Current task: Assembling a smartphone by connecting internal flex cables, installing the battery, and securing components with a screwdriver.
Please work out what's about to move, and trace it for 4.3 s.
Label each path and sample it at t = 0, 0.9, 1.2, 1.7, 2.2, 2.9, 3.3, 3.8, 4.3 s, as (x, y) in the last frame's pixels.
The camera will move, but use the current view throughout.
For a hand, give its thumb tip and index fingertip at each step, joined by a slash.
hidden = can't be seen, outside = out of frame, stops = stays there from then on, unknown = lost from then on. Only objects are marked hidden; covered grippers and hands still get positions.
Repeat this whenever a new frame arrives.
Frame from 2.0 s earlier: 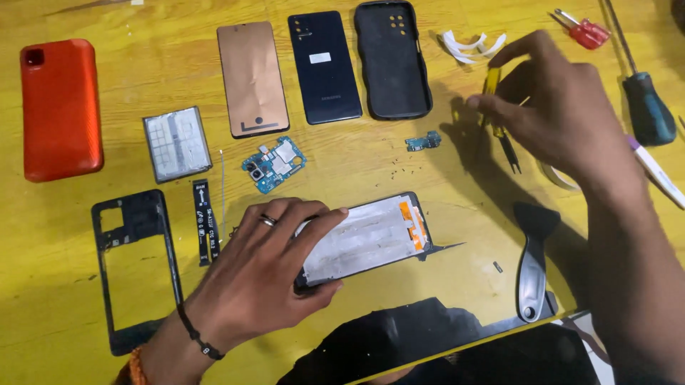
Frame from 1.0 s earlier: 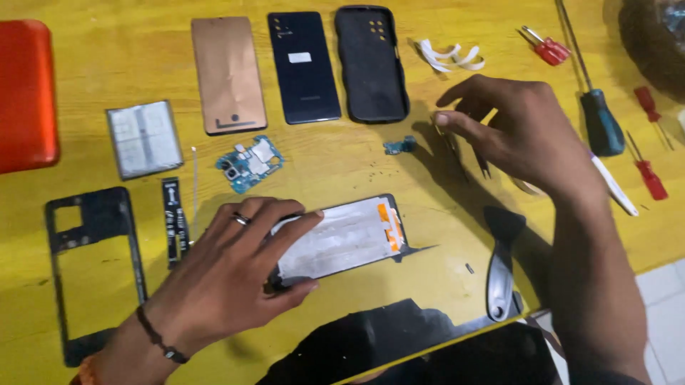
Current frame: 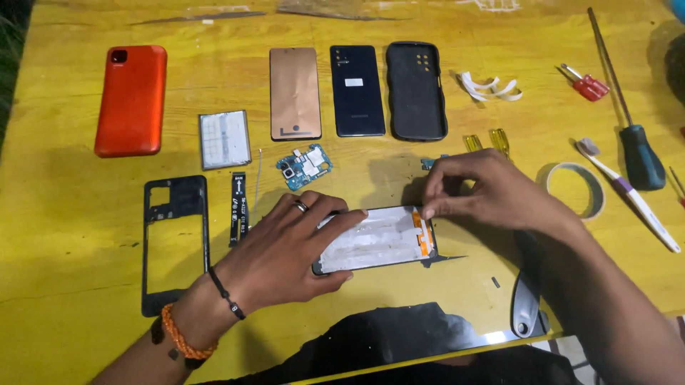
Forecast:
left hand: (348, 275)/(363, 215) (345, 273)/(361, 215) (341, 277)/(355, 213) (339, 277)/(353, 213) (333, 278)/(351, 214) stops
right hand: (426, 221)/(428, 205) (403, 275)/(390, 216) (404, 268)/(392, 207) (415, 202)/(399, 188) (409, 189)/(405, 185) (442, 225)/(433, 221) (445, 213)/(434, 205) (450, 196)/(441, 187) (487, 142)/(488, 137)

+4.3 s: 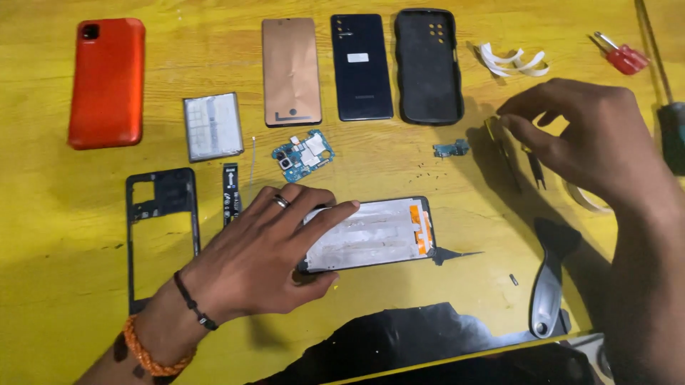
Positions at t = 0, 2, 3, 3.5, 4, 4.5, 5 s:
phone chassis with silver metal plate: (368, 234) (356, 228) (367, 223) (393, 202) (380, 248) (384, 235) (379, 236)
left hand: (334, 276)/(352, 205) (285, 184)/(276, 137) (331, 217)/(348, 198) (334, 258)/(338, 169) (315, 210)/(399, 193) (295, 185)/(307, 113) (295, 178)/(292, 111)

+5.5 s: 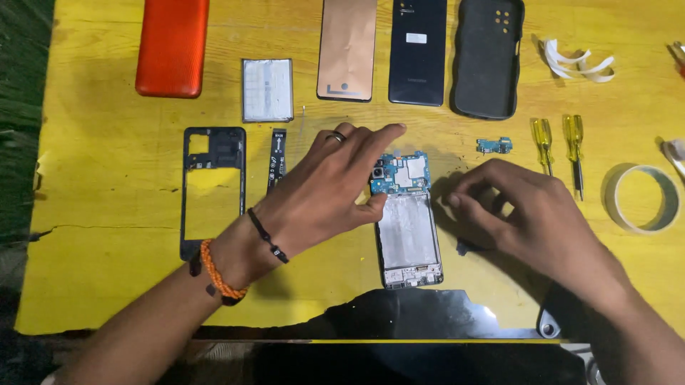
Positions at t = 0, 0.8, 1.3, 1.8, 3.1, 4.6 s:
left hand: (380, 198)/(398, 128) (388, 209)/(397, 147) (388, 200)/(392, 164) (386, 199)/(390, 165) (290, 111)/(316, 94) (276, 129)/(270, 47)
right hand: (456, 211)/(454, 199) (426, 192)/(424, 178) (424, 193)/(419, 176) (412, 192)/(402, 156) (498, 145)/(499, 153) (535, 136)/(531, 142)

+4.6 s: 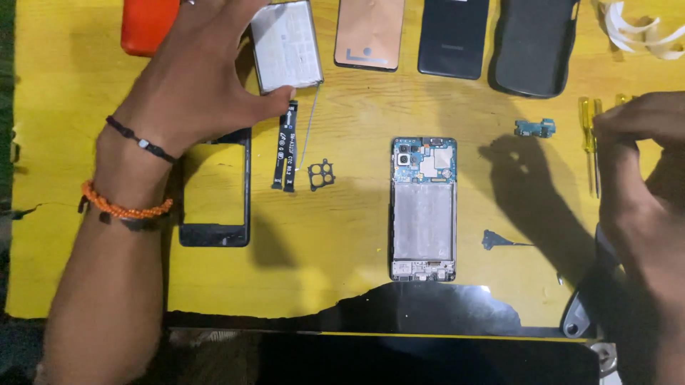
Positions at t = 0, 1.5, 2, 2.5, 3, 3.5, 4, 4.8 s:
phone chassis with silver metal plate: (423, 210) (423, 210) (423, 210) (423, 210) (422, 214) (412, 183) (413, 170) (412, 169)
small blue charging board: (534, 128) (534, 128) (539, 125) (494, 173) (441, 248) (456, 232) (425, 235) (427, 234)
left hand: (288, 95)/outside (232, 37)/(286, 12) (272, 66)/(323, 50) (418, 196)/(435, 159) (390, 296)/(423, 216) (407, 262)/(411, 216) (404, 236)/(410, 217) (409, 231)/(412, 217)
right hand: (606, 118)/(600, 124) (624, 97)/(623, 96) (552, 140)/(554, 118) (514, 198)/(507, 168) (467, 258)/(452, 247) (483, 251)/(469, 234) (444, 242)/(429, 231) (441, 250)/(429, 230)

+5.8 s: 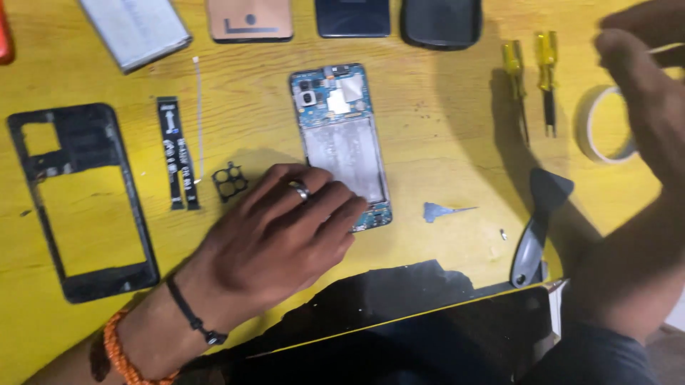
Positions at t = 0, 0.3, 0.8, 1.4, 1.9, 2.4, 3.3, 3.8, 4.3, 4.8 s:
yellow screwdriver with black-sleeved shaft: (548, 82) (548, 82) (599, 46) (482, 60) (485, 67) (471, 122) (496, 117) (597, 51) (646, 38) (535, 170)
tiny screw: hidden hidden hidden hidden hidden (401, 170) hidden hidden (449, 108) (418, 196)
left hand: (349, 223)/(351, 203) (355, 228)/(354, 205) (355, 230)/(356, 204) (355, 225)/(352, 202) (358, 227)/(357, 202) (366, 196)/(361, 177) (408, 170)/(408, 167) (437, 110)/(433, 107) (448, 111)/(445, 104) (421, 200)/(415, 187)
right hand: (602, 33)/(602, 35) (568, 47)/(576, 36) (613, 10)/(610, 26) (502, 41)/(527, 10) (512, 47)/(536, 12) (518, 91)/(538, 49) (537, 89)/(560, 45) (655, 25)/outside (662, 12)/outside (600, 157)/(649, 109)

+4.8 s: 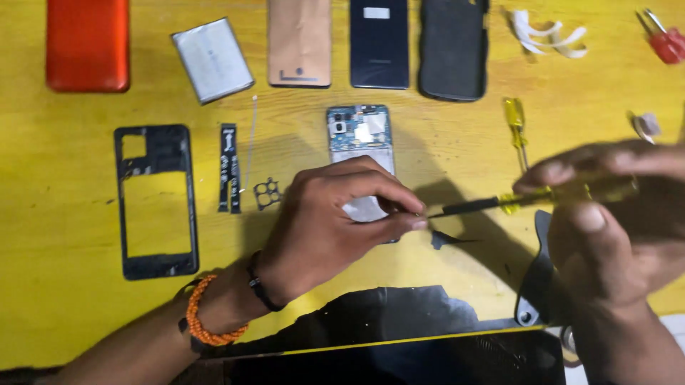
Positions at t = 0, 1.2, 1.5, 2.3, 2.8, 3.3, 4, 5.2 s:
yellow screwdriver with black-sleeved shaft: (519, 201) (538, 237) (540, 237) (540, 231) (451, 224) (419, 223) (393, 244) hidden
tiny screw: (425, 218) (428, 236) (429, 236) (439, 225) hidden hidden hidden hidden
left hand: (426, 220)/(422, 208) (428, 256)/(417, 226) (428, 253)/(417, 230) (414, 238)/(410, 198) (358, 246)/(351, 235) (354, 242)/(347, 230) (349, 240)/(344, 236) (388, 249)/(392, 229)
right hand: (581, 199)/(616, 162) (614, 250)/(596, 222) (610, 237)/(597, 229) (620, 219)/(629, 213) (487, 229)/(506, 202) (445, 225)/(457, 199) (406, 266)/(407, 244) (401, 269)/(379, 244)

